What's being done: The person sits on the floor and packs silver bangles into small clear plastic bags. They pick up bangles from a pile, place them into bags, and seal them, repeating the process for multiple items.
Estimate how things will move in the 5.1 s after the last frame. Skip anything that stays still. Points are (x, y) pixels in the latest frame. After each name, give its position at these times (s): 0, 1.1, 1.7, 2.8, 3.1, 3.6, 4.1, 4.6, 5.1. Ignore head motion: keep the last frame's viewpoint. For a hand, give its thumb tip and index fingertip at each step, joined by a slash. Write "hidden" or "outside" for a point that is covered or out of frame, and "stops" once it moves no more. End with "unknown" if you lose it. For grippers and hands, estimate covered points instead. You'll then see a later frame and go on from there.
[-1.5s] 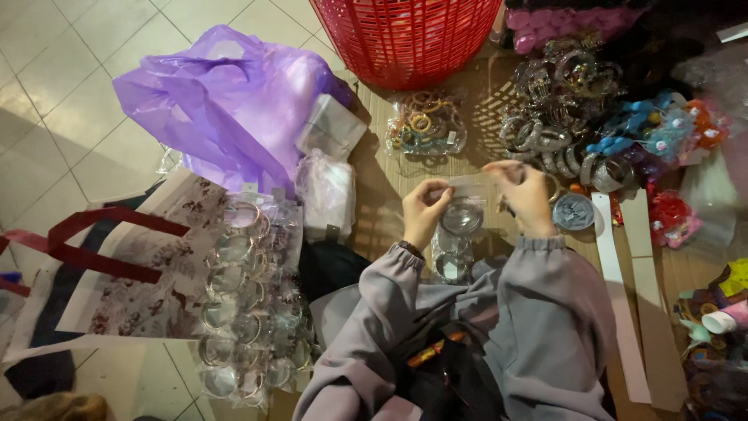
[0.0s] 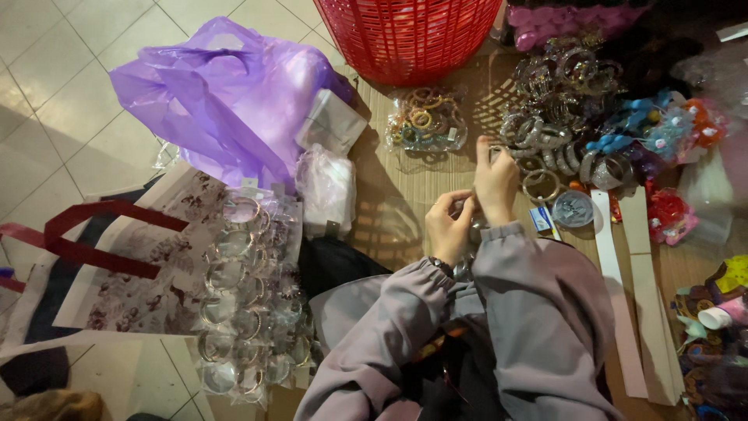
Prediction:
cardboard strip of bagged bangles: (467, 249) (472, 245) (471, 246) (405, 261) (355, 230) (219, 278) outside (250, 291) (254, 292)
small metal stapler: (496, 154) (477, 185) (492, 158) (407, 341) (502, 245) (437, 242) (454, 242) stops
left hand: (472, 200)/(471, 193) (474, 207)/(470, 199) (469, 207)/(466, 199) (428, 228)/(372, 224) (374, 208)/(351, 214) (254, 286)/(238, 269) (91, 393)/outside (234, 262)/(191, 233) (257, 254)/(212, 228)
right hand: (476, 139)/(478, 165) (467, 138)/(470, 175) (471, 148)/(473, 173) (400, 311)/(388, 299) (464, 223)/(461, 240) (423, 244)/(419, 235) (440, 242)/(439, 238) stops

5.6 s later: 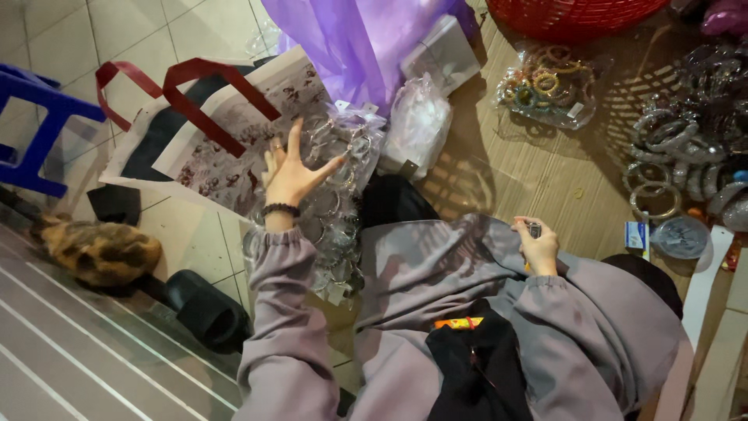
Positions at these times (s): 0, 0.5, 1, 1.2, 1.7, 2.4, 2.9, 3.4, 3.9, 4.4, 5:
small metal stapler: (533, 229) (534, 228) (533, 228) (534, 229) (536, 230) (548, 228) (560, 225) (572, 219) stops
wide silver bangle: hidden hidden hidden hidden hidden hidden hidden (695, 176) (699, 159) (652, 163) (678, 225)
small clear plastic bag: hidden hidden hidden hidden hidden hidden (489, 181) (489, 192) (487, 184) (495, 193) (505, 241)
left hand: (347, 165)/(302, 122) (347, 175)/(308, 128) (324, 161)/(287, 126) (297, 157)/(271, 146) (318, 150)/(282, 123) (504, 218)/(503, 187) (497, 185)/(494, 184) (485, 180)/(478, 184) (484, 181)/(483, 163) (489, 185)/(495, 163) (505, 229)/(516, 203)
right hand: (517, 222)/(517, 219) (518, 224)/(517, 219) (518, 223)/(517, 219) (518, 222)/(517, 219) (519, 225)/(520, 219) (538, 237)/(553, 222) (549, 235)/(550, 217) (578, 206)/(586, 193) (677, 177)/(688, 175) (637, 187)/(646, 182) (680, 235)/(666, 243)

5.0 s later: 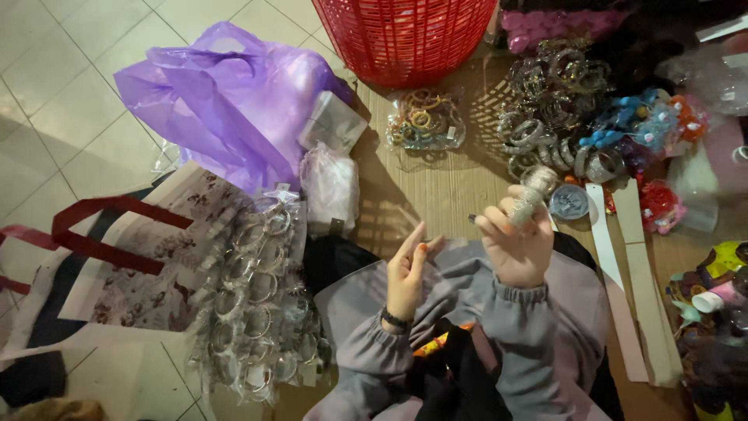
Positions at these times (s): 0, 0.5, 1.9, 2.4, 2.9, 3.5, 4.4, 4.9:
wide silver bangle: (532, 196) (579, 236) (524, 298) (504, 299) (493, 296) (491, 303) (465, 287) (455, 281)
small clear plastic bag: (425, 257) (437, 267) (487, 337) (493, 348) (489, 346) (492, 361) (469, 355) (460, 356)
left hand: (420, 246)/(421, 222) (433, 278)/(434, 245) (467, 328)/(462, 306) (467, 321)/(475, 297) (480, 311)/(469, 260) (468, 317)/(468, 259) (449, 298)/(446, 253) (433, 293)/(441, 249)
right hand: (538, 203)/(532, 213) (562, 229)/(557, 229) (561, 303)/(540, 264) (520, 282)/(507, 254) (497, 267)/(484, 260) (555, 278)/(498, 273) (515, 265)/(493, 265) (480, 280)/(476, 264)

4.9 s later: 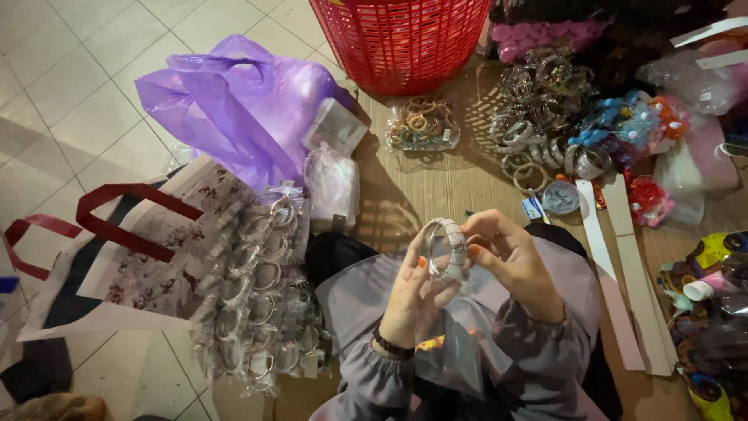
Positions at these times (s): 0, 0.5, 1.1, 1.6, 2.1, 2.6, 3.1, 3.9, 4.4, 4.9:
wide silver bangle: (445, 249) (452, 262) (449, 256) (453, 261) (437, 256) (441, 251) (433, 263) (442, 292) (443, 300) (441, 310)
small clear plastic bag: (451, 318) (454, 325) (455, 321) (455, 324) (450, 310) (443, 276) (435, 276) (442, 285) (444, 289) (442, 298)
left hand: (425, 260)/(434, 226) (430, 269)/(441, 233) (427, 260)/(431, 225) (430, 262)/(437, 226) (419, 269)/(413, 226) (436, 270)/(423, 226) (433, 274)/(434, 232) (424, 256)/(426, 258) (441, 252)/(445, 254) (443, 260)/(452, 252)
right hand: (468, 246)/(464, 234) (470, 259)/(464, 238) (467, 247)/(465, 232) (464, 256)/(466, 235) (476, 249)/(473, 247) (453, 260)/(451, 243) (451, 261)/(450, 260) (459, 270)/(452, 262) (461, 282)/(466, 280) (459, 294)/(465, 290)

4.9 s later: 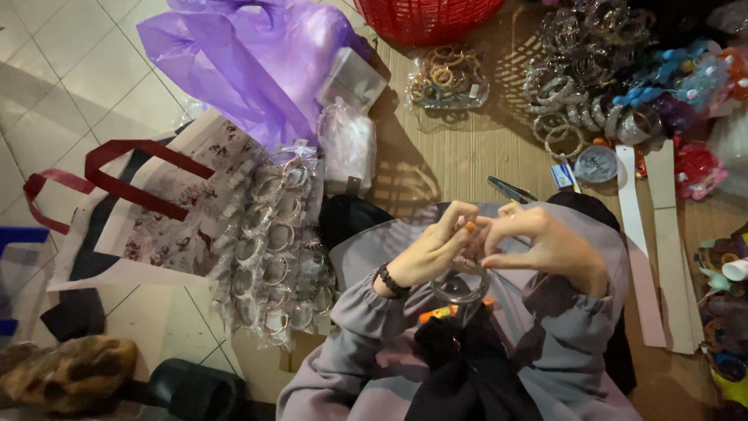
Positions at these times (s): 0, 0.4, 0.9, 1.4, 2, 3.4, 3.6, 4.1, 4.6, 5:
wide silver bangle: (460, 281) (448, 293) (445, 295) (426, 307) (445, 287) (460, 235) (457, 231) (455, 227) (449, 217) (461, 188)
small clear plastic bag: (463, 269) (453, 278) (450, 280) (434, 293) (450, 273) (456, 224) (455, 224) (454, 220) (444, 209) (462, 181)
left hand: (466, 229)/(477, 221) (471, 225)/(481, 218) (469, 232)/(482, 225) (453, 248)/(468, 238) (460, 268)/(469, 240) (421, 197)/(448, 194) (423, 192)/(449, 195) (430, 196)/(443, 201) (420, 192)/(428, 204) (444, 220)/(436, 213)
right hand: (482, 265)/(488, 262) (480, 257)/(488, 262) (478, 277)/(487, 274) (462, 280)/(468, 284) (488, 254)/(490, 266) (473, 182)/(467, 184) (471, 188)/(465, 190) (468, 192)/(465, 192) (456, 209)/(464, 203) (468, 195)/(479, 188)

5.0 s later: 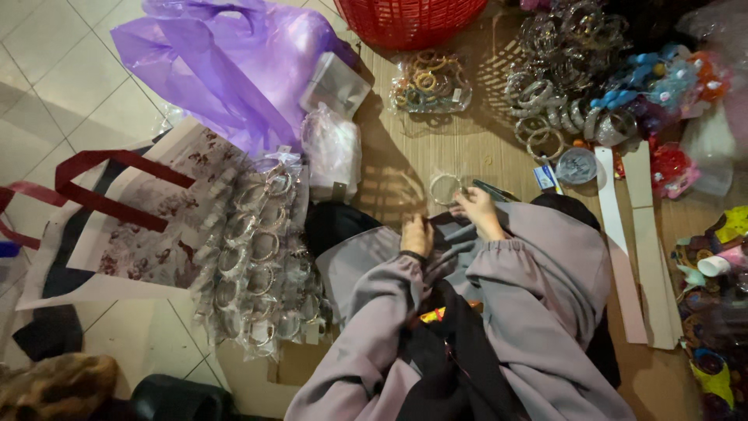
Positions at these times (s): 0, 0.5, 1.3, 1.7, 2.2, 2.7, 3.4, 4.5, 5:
left hand: (429, 220)/(422, 213) (437, 234)/(432, 234) (431, 225)/(430, 217) (360, 193)/(349, 179) (326, 180)/(323, 169) (350, 156)/(354, 142) (355, 165)/(339, 157) (339, 156)/(324, 153) (326, 154)/(326, 157)
right hand: (452, 195)/(462, 188) (452, 208)/(461, 195) (457, 205)/(460, 194) (503, 184)/(503, 176) (521, 164)/(521, 154) (518, 161)/(518, 153) (470, 177)/(465, 160) (446, 199)/(450, 179) (447, 199)/(450, 179)

